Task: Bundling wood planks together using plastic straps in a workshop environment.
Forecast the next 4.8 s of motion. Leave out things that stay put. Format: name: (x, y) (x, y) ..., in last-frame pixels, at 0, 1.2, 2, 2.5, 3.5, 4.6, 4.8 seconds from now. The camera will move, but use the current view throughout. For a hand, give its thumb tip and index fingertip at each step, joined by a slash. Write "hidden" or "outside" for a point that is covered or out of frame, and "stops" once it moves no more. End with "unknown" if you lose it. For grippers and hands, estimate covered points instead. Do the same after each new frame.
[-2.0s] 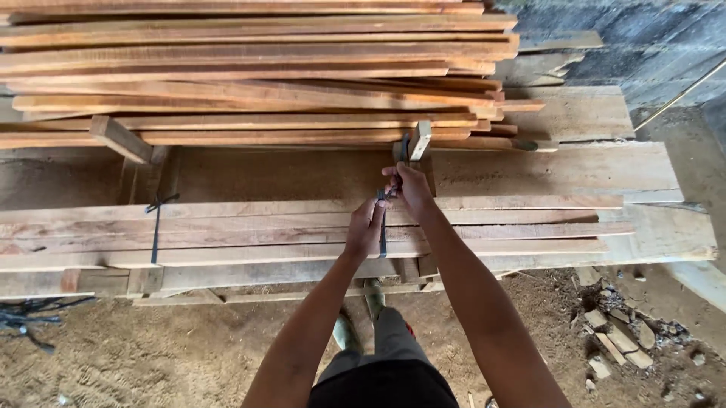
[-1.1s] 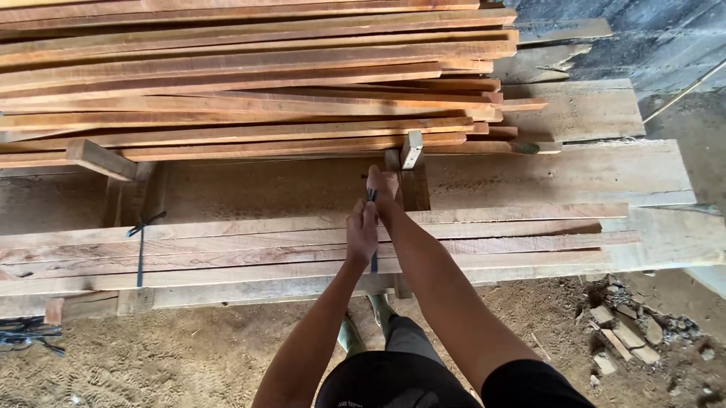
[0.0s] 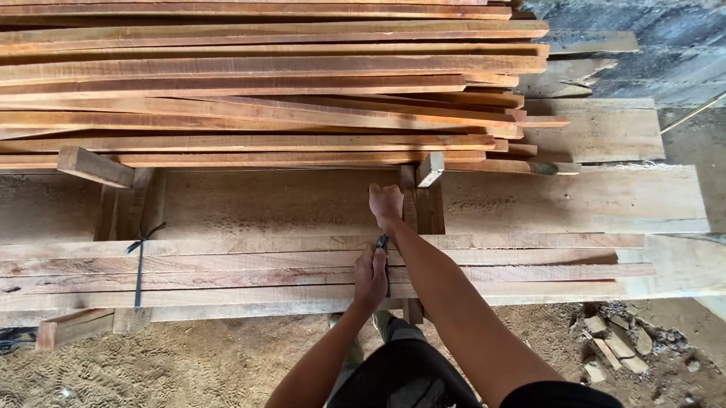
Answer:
right hand: (376, 191)/(381, 204) (369, 194)/(376, 205) (374, 188)/(378, 208) (368, 195)/(370, 210) (366, 194)/(370, 208) (369, 190)/(371, 208) (362, 194)/(366, 209)

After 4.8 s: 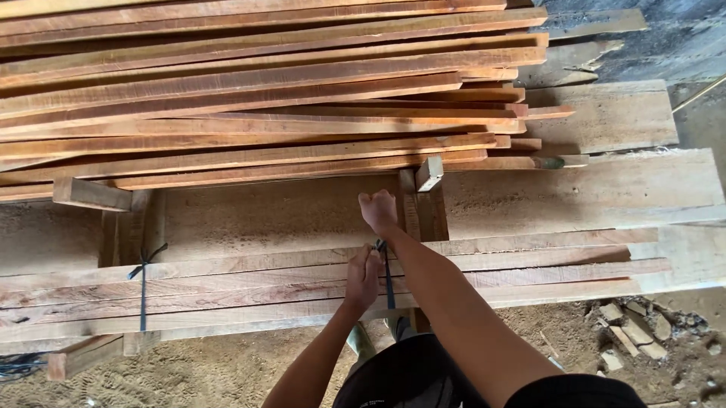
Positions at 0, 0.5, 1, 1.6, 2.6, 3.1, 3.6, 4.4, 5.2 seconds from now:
left hand: (370, 248)/(383, 264) (377, 243)/(377, 258) (373, 219)/(370, 228) (367, 215)/(378, 225) (382, 235)/(383, 246) (385, 240)/(386, 238) (387, 246)/(380, 239) (384, 243)/(381, 240) (379, 255)/(364, 242)
right hand: (366, 197)/(372, 212) (394, 186)/(397, 203) (406, 249)/(401, 257) (388, 262)/(387, 260) (399, 266)/(396, 275) (409, 254)/(413, 276) (380, 238)/(384, 254) (390, 260)/(386, 246) (394, 257)/(387, 249)

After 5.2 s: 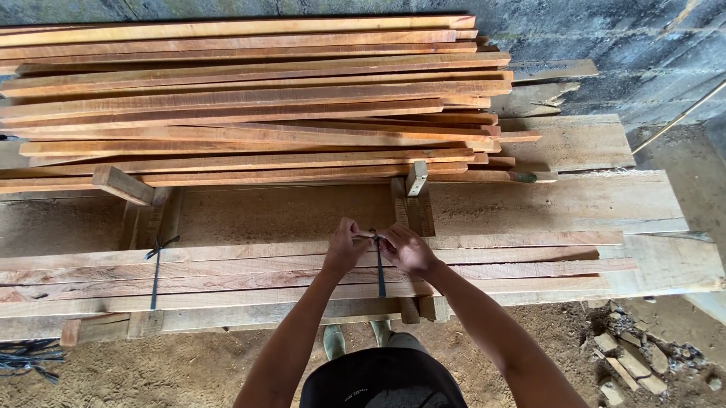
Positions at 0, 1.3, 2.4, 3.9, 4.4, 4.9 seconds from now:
left hand: (370, 245)/(356, 233) (370, 240)/(370, 236) (372, 240)/(368, 238) (374, 239)/(370, 240) (373, 241)/(370, 248) (369, 245)/(369, 255)
right hand: (383, 242)/(376, 235) (379, 239)/(376, 240) (375, 233)/(381, 240) (379, 228)/(380, 225) (376, 213)/(381, 222) (363, 215)/(372, 221)

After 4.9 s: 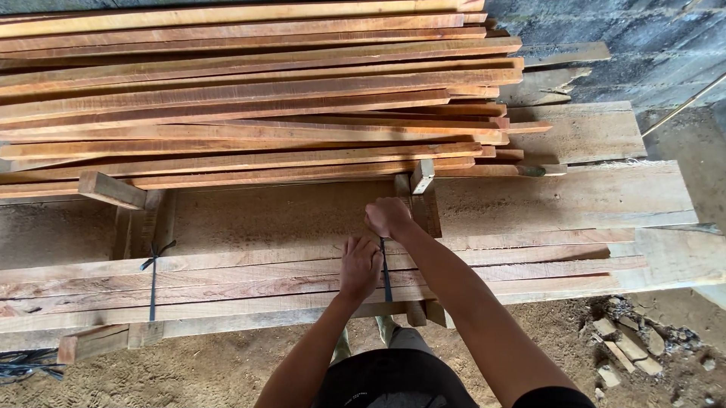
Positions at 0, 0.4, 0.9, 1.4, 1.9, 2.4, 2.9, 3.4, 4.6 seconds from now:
bundle of pale wood planks: (284, 282) (284, 282) (284, 282) (293, 273) (294, 267) (286, 268) stops
black plastic strap: (385, 261) (380, 259) (367, 280) stops
left hand: (378, 251)/(378, 261) (379, 252)/(377, 262) (340, 247)/(342, 247) (277, 254)/(264, 242) (251, 248)/(230, 227) (255, 271)/(234, 247) (258, 274)/(236, 250) (267, 284)/(266, 252) (217, 300)/(208, 252)
right hand: (369, 217)/(378, 223) (369, 217)/(375, 223) (362, 217)/(375, 220) (366, 245)/(372, 227) (369, 254)/(375, 227) (365, 261)/(374, 233) (362, 260)/(373, 233) (271, 277)/(275, 251) (333, 276)/(350, 241)

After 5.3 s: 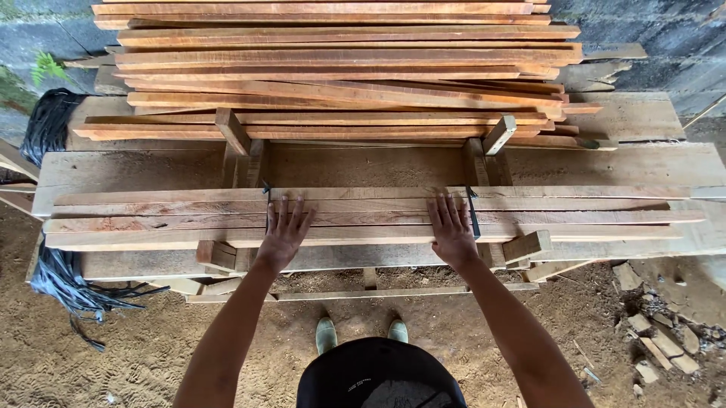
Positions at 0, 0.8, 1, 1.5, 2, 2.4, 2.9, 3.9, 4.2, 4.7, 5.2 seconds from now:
bundle of pale wood planks: (374, 215) (375, 196) (373, 179) (369, 177) (373, 179) (371, 178) stops
black plastic strap: (472, 211) (455, 214) (452, 214) (473, 180) (477, 180) (451, 210) (450, 205) (449, 210) (454, 208) stops
left hand: (292, 236)/(314, 205) (285, 212)/(292, 182) (292, 196)/(286, 158) (332, 202)/(309, 158) (329, 195)/(337, 160) (297, 202)/(292, 166) (296, 200)/(291, 167) (378, 199)/(369, 166) stops
right hand: (437, 242)/(429, 198) (445, 213)/(444, 179) (450, 198)/(450, 156) (406, 201)/(425, 153) (408, 198)/(406, 157) (438, 198)/(436, 158) (440, 197)/(441, 165) (429, 201)/(436, 169) stops

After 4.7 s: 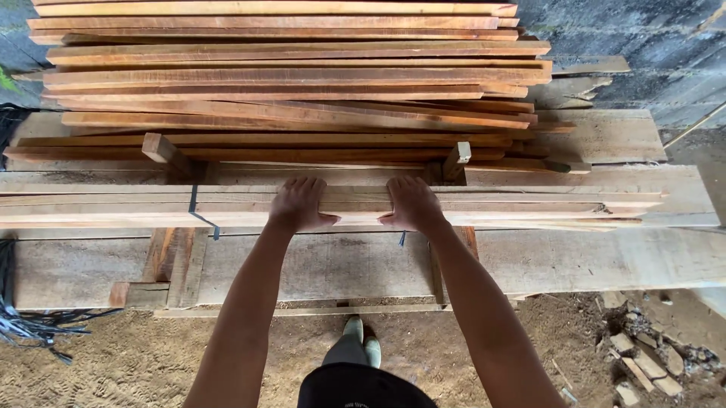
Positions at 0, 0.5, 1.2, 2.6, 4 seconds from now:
left hand: (332, 218)/(321, 188) (333, 220)/(321, 189) (392, 226)/(385, 188) (438, 219)/(422, 188) (433, 222)/(435, 185)
right hand: (384, 221)/(391, 191) (383, 221)/(390, 189) (402, 223)/(403, 188) (542, 226)/(531, 177) (535, 220)/(535, 179)

